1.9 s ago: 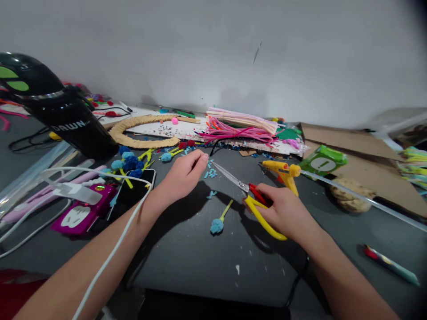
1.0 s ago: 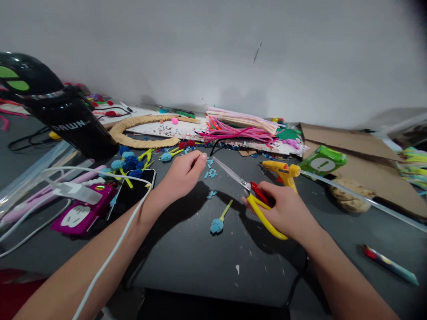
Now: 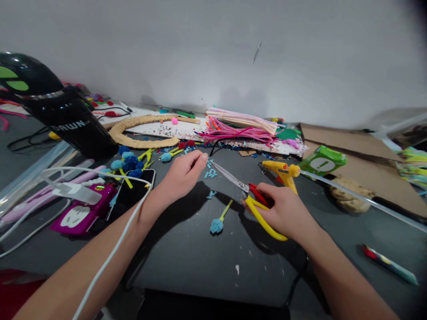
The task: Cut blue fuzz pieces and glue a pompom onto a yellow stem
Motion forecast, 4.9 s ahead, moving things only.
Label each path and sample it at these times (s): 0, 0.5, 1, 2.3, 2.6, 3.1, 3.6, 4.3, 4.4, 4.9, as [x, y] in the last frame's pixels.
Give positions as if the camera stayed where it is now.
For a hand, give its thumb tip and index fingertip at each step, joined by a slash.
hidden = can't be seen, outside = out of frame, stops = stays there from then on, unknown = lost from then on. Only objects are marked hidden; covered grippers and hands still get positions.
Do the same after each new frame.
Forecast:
small blue fuzz piece: [209, 158] [209, 158] [209, 159] [208, 157] [210, 158] [209, 158] [207, 159] [211, 160] [212, 162] [214, 179]
left hand: [207, 157]/[199, 171] [207, 157]/[199, 171] [207, 157]/[199, 171] [207, 156]/[198, 170] [208, 157]/[199, 170] [208, 157]/[200, 170] [206, 156]/[197, 171] [210, 159]/[202, 171] [211, 161]/[204, 172] [220, 197]/[215, 202]
right hand: [247, 204]/[264, 206] [247, 204]/[263, 206] [248, 205]/[263, 205] [249, 203]/[263, 205] [247, 203]/[263, 205] [249, 205]/[263, 205] [248, 200]/[264, 202] [250, 198]/[265, 202] stops

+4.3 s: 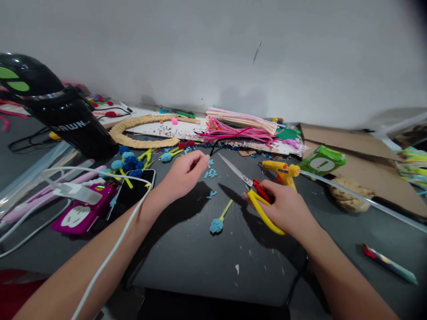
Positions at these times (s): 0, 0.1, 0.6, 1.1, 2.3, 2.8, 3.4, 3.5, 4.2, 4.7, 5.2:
small blue fuzz piece: [211, 160] [212, 162] [214, 178] [216, 193] [213, 194] [213, 194] [213, 194] [213, 194] hidden hidden hidden
short blue pipe cleaner piece: hidden hidden hidden hidden [206, 166] [210, 162] [210, 156] [211, 157] [213, 159] [214, 159] [216, 157]
left hand: [210, 159]/[202, 171] [211, 161]/[204, 172] [220, 197]/[215, 202] [215, 196]/[213, 199] [205, 177]/[204, 178] [208, 164]/[206, 166] [211, 161]/[208, 158] [211, 161]/[206, 158] [213, 164]/[203, 157] [213, 164]/[204, 158] [215, 163]/[214, 165]
right hand: [250, 198]/[265, 202] [251, 198]/[264, 200] [252, 196]/[265, 200] [252, 198]/[265, 201] [252, 199]/[265, 201] [247, 198]/[265, 201] [244, 200]/[263, 203] [244, 200]/[263, 204] [242, 201]/[260, 205] [242, 202]/[259, 207] [243, 202]/[257, 208]

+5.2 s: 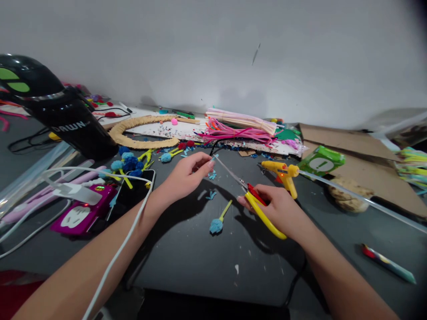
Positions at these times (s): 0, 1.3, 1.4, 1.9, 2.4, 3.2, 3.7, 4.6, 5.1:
scissors with red and yellow handles: [248, 190] [254, 183] [252, 184] [250, 187] stops
right hand: [242, 202]/[257, 208] [245, 195]/[265, 200] [243, 197]/[263, 201] [243, 200]/[260, 204] [242, 202]/[259, 206] [243, 202]/[261, 206] [243, 203]/[262, 207] stops

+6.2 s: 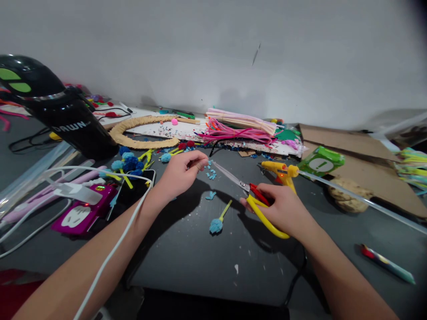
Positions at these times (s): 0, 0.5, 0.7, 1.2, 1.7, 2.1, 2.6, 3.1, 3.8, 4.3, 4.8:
left hand: [207, 162]/[207, 167] [206, 163]/[207, 167] [206, 163]/[207, 168] [208, 163]/[206, 170] [206, 158]/[200, 172] [208, 160]/[202, 171] [208, 160]/[203, 170] [209, 161]/[206, 169] stops

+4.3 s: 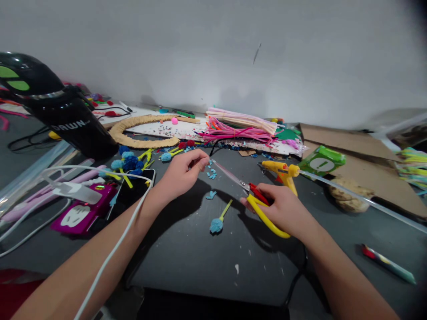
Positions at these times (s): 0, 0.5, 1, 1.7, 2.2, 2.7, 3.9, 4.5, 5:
left hand: [208, 161]/[207, 167] [209, 161]/[207, 167] [207, 159]/[206, 168] [208, 158]/[203, 170] [207, 158]/[202, 170] stops

